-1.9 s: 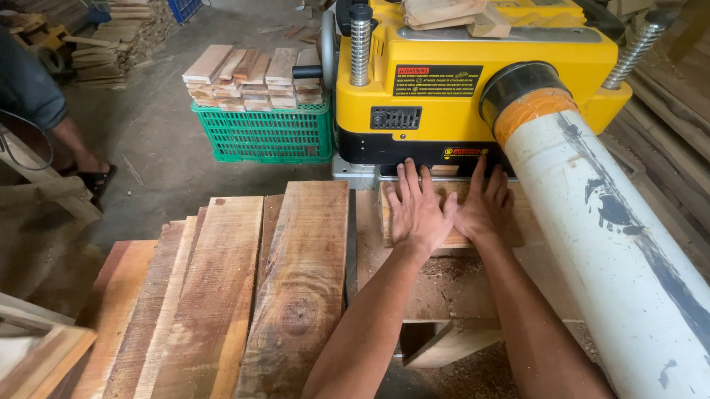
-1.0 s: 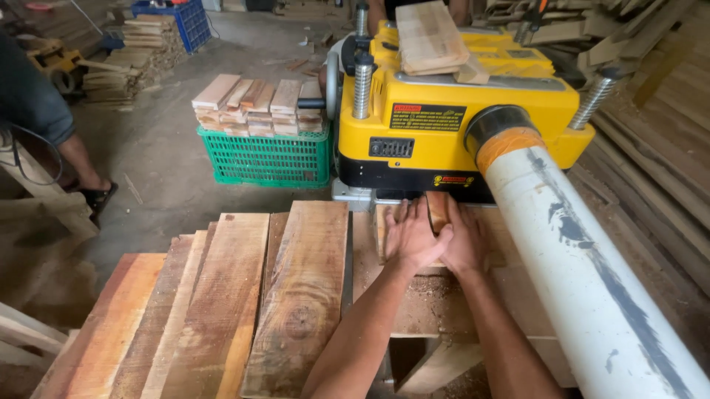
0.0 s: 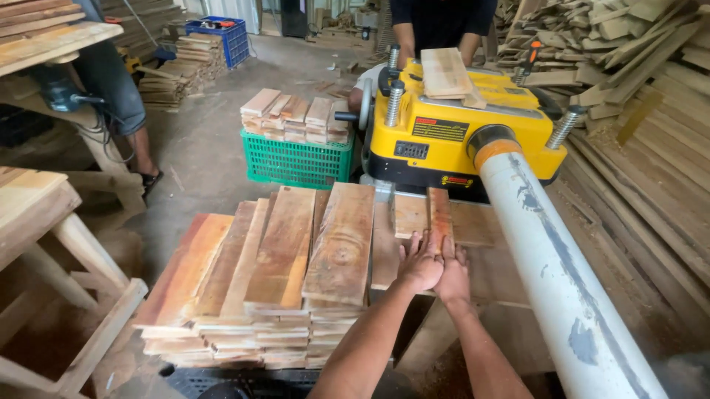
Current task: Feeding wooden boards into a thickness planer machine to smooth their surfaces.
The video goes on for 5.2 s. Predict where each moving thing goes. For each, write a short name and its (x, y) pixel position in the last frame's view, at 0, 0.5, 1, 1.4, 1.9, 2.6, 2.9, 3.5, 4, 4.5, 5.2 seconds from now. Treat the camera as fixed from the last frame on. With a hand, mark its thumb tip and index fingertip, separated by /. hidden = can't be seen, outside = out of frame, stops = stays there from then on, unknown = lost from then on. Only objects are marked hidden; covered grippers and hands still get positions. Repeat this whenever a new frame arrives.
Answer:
narrow reddish-orange board: (439, 219) (419, 248) (224, 239) (237, 255) (230, 245) stops
smooth tan board: hidden hidden hidden hidden hidden hidden hidden (445, 191) (440, 196) (440, 204) (434, 223)
left hand: (438, 255)/(433, 231) (423, 302)/(422, 279) (193, 278)/(200, 255) (212, 286)/(210, 257) (290, 261)/(307, 233) (430, 229)/(425, 214) (436, 213)/(430, 196) (444, 202)/(426, 181) (447, 205)/(427, 190) (438, 221)/(434, 200) (425, 251)/(425, 233)
right hand: (437, 254)/(448, 236) (417, 322)/(436, 285) (302, 350)/(326, 288) (366, 324)/(380, 289) (409, 310)/(423, 279) (436, 223)/(465, 213) (432, 209)/(476, 190) (442, 199)/(474, 184) (435, 204)/(458, 180) (432, 218)/(449, 201) (420, 251)/(445, 232)

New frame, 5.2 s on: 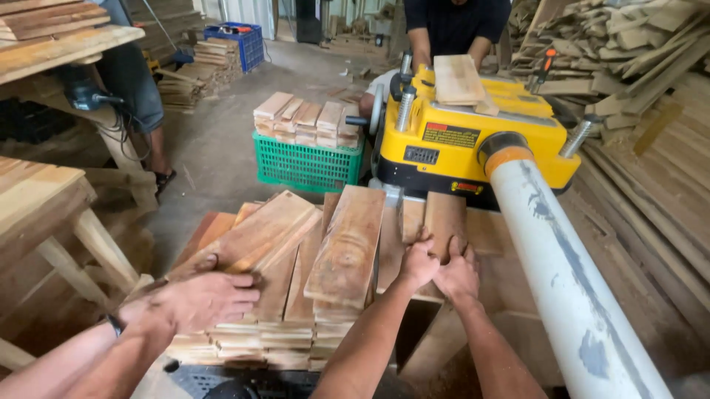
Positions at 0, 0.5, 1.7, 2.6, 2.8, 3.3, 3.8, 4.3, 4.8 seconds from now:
smooth tan board: (445, 227) (431, 298) (248, 276) (229, 298) (229, 298) (229, 298) hidden hidden hidden
wide board with round knot: (347, 244) (347, 244) (352, 239) (351, 242) (351, 244) (322, 244) (298, 239) (294, 248) (286, 245)
left hand: (434, 255)/(435, 237) (438, 321)/(429, 323) (306, 280)/(307, 258) (298, 264)/(310, 268) (305, 271)/(308, 269) (293, 268)/(294, 259) (274, 271)/(276, 260) (270, 279)/(269, 258) (304, 276)/(310, 254)
right hand: (429, 255)/(455, 237) (416, 362)/(453, 317) (330, 291)/(376, 247) (347, 296)/(354, 265) (348, 297)/(349, 269) (297, 312)/(306, 271) (291, 306)/(296, 266) (285, 324)/(302, 271) (356, 271)/(380, 240)

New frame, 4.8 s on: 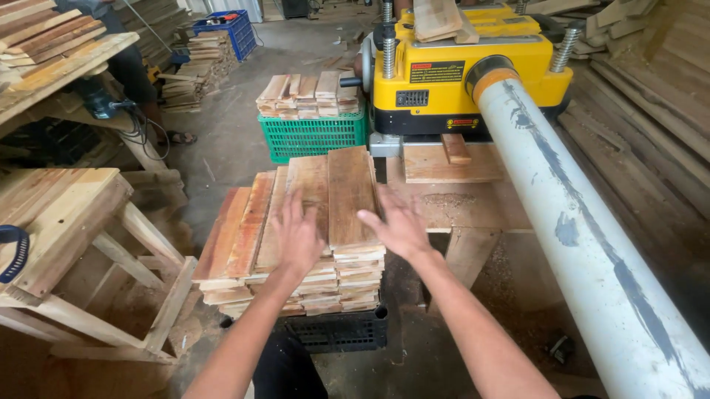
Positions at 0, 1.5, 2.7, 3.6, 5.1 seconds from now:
narrow brown board with dark red patch: (456, 149) (439, 166) (310, 205) (314, 210) (314, 210)
left hand: (315, 230)/(318, 211) (453, 208)/(447, 186) (310, 232)/(311, 210) (416, 199)/(408, 190) (443, 148)/(427, 141)
right hand: (354, 213)/(375, 186) (429, 212)/(446, 184) (296, 268)/(306, 231) (420, 198)/(446, 184) (440, 153)/(465, 126)

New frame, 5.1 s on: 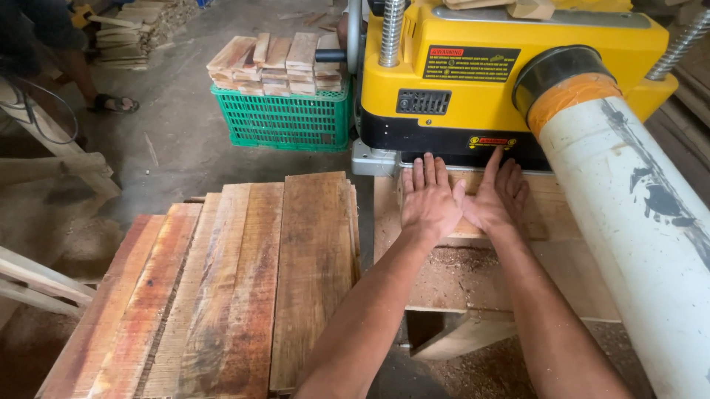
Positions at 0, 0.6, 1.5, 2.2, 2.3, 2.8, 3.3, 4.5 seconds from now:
pale board with yellow patches: hidden (464, 158) (465, 172) (472, 192) (471, 196) (466, 212) (471, 220) (469, 253)
left hand: (464, 181)/(438, 162) (461, 183)/(437, 162) (464, 184)/(440, 164) (466, 214)/(440, 182) (463, 217)/(441, 186) (457, 244)/(436, 209) (461, 264)/(442, 230) (473, 299)/(459, 288)
right hand: (458, 188)/(499, 148) (456, 182)/(497, 147) (458, 182)/(493, 152) (454, 213)/(488, 190) (453, 217)/(487, 195) (449, 250)/(486, 222) (486, 260)/(492, 236) (489, 307)/(505, 285)

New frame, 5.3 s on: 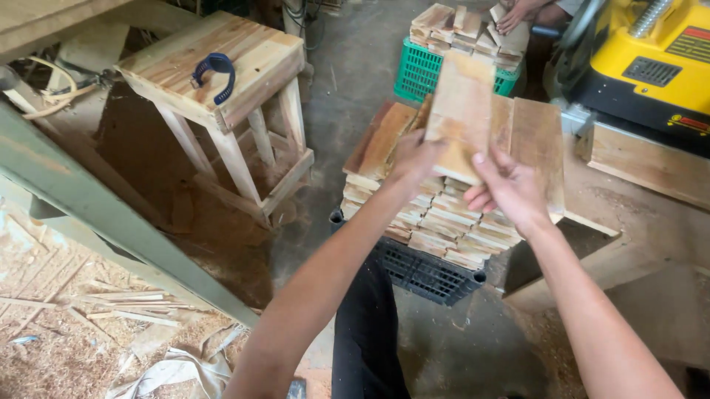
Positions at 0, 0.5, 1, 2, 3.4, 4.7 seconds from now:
pale board with yellow patches: (460, 115) (425, 145) (420, 138) stops
pale-edged board with pink corner: hidden hidden hidden (667, 138) (647, 154) (627, 151)
left hand: (450, 141)/(443, 136) (407, 161)/(407, 162) (529, 170)/(535, 158) (649, 161)/(613, 144) (636, 156)/(616, 143) (611, 175)/(583, 184)
right hand: (478, 153)/(489, 145) (487, 171)/(491, 156) (603, 208)/(606, 201) (635, 162)/(704, 142) (632, 161)/(663, 162) (630, 186)/(625, 190)

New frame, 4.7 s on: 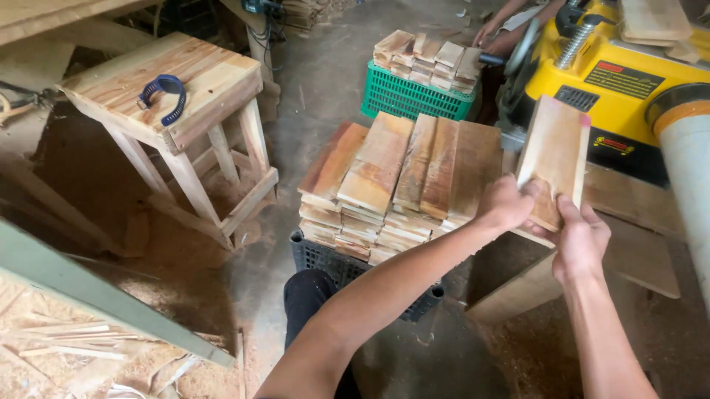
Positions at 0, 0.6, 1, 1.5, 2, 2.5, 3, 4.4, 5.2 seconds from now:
pale-edged board with pink corner: (554, 162) (388, 156) (404, 149) (409, 143) (412, 143) (406, 147) stops
plain light beige board: hidden hidden hidden hidden hidden hidden (592, 141) (589, 160) (583, 186)
left hand: (540, 184)/(520, 193) (363, 172)/(361, 183) (393, 165)/(375, 167) (396, 164)/(386, 147) (422, 186)/(434, 175) (523, 240)/(514, 224) (578, 197)/(563, 178) (581, 196)/(569, 150) (555, 233)/(556, 190)
right hand: (561, 194)/(558, 198) (369, 212)/(405, 183) (384, 200)/(424, 158) (385, 194)/(405, 166) (417, 217)/(426, 192) (552, 236)/(576, 231) (586, 185)/(628, 188) (570, 174)/(603, 167) (554, 214)/(583, 205)

